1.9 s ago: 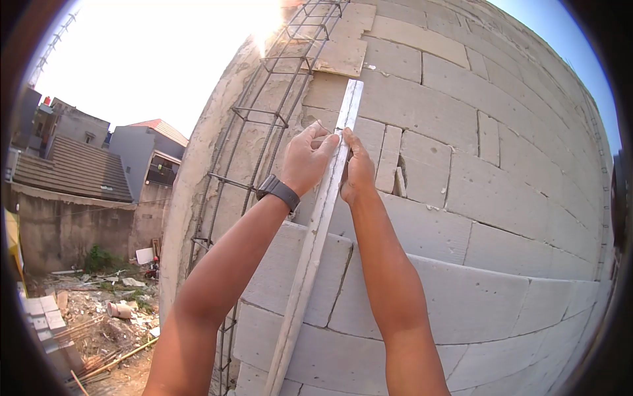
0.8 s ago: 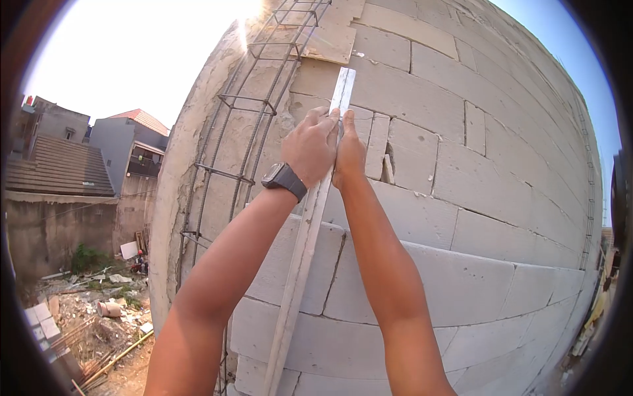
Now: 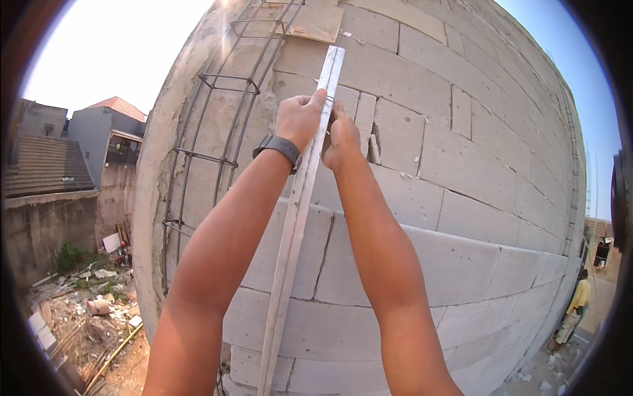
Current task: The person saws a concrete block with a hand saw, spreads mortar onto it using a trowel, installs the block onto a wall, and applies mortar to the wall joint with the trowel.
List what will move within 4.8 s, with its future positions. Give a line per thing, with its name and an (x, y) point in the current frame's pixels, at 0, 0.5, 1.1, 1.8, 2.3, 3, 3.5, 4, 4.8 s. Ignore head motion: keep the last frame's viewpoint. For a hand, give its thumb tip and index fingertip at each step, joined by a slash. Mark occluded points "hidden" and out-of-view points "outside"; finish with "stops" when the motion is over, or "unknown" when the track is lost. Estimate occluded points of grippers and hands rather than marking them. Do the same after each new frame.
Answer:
left hand: (323, 93)/(322, 107) (329, 102)/(312, 100) (431, 335)/(425, 278) outside/(530, 387) outside/(533, 390) (516, 364)/(519, 349) (523, 318)/(523, 294) (545, 317)/(545, 293) (540, 315)/(541, 290)
right hand: (340, 101)/(321, 106) (344, 108)/(318, 122) (532, 345)/(543, 293) unknown

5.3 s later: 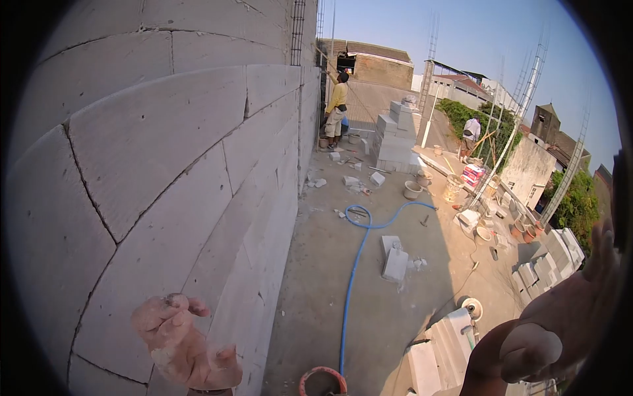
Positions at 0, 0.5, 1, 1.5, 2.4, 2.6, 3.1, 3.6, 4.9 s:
mortar trowel with wooden handle: (338, 391) (338, 391) (338, 391) (338, 391) (327, 390) (323, 385) (340, 391) (333, 387) (330, 386)
left hand: (218, 347)/(180, 307) (329, 347)/(315, 335) (357, 358)/(343, 353) (356, 388)/(342, 390) outside outside outside outside (299, 391)/(276, 390)

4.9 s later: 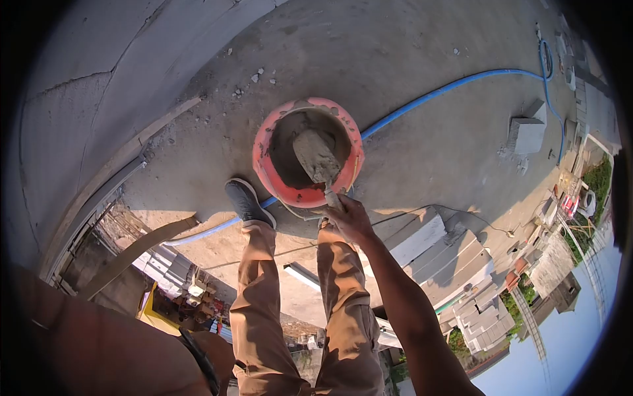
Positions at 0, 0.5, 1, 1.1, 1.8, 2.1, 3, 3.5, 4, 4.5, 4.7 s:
mortar trowel with wooden handle: (322, 169) (321, 166) (305, 157) (305, 159) (305, 160) (308, 157) (328, 168) (360, 206) hidden hidden hidden
red mortar bucket: (308, 152) (308, 152) (308, 152) (308, 152) (308, 152) (308, 152) (308, 146) (298, 222) hidden hidden hidden
right hand: (326, 211)/(328, 203) (319, 204)/(325, 198) (298, 188)/(312, 179) (303, 191)/(316, 180) (302, 188)/(312, 181) (304, 184)/(310, 172) (336, 206)/(339, 204) (389, 275)/(386, 261) unknown

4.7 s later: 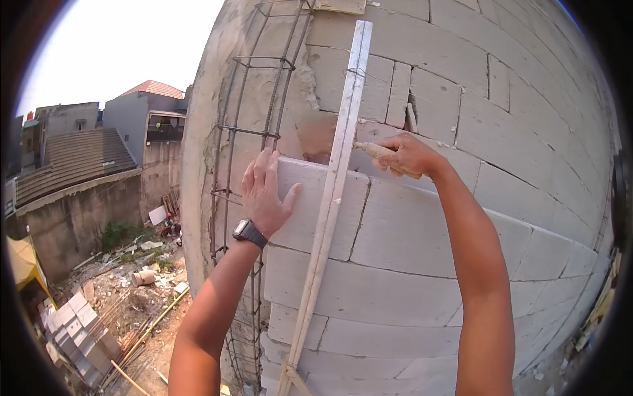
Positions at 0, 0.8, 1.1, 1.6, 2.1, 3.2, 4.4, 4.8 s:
mortar trowel with wooden handle: (348, 145) (392, 159) (404, 165) (370, 153) (343, 151) (356, 167) (409, 182) (448, 213)
left hand: (295, 186)/(273, 153) (298, 187)/(257, 159) stops
right hand: (377, 164)/(377, 163) (427, 192)/(422, 174) (441, 200)/(439, 177) (406, 187)/(403, 173) (381, 171)/(384, 163) (388, 147)/(384, 151) (443, 173)/(444, 180) (489, 219)/(488, 218)

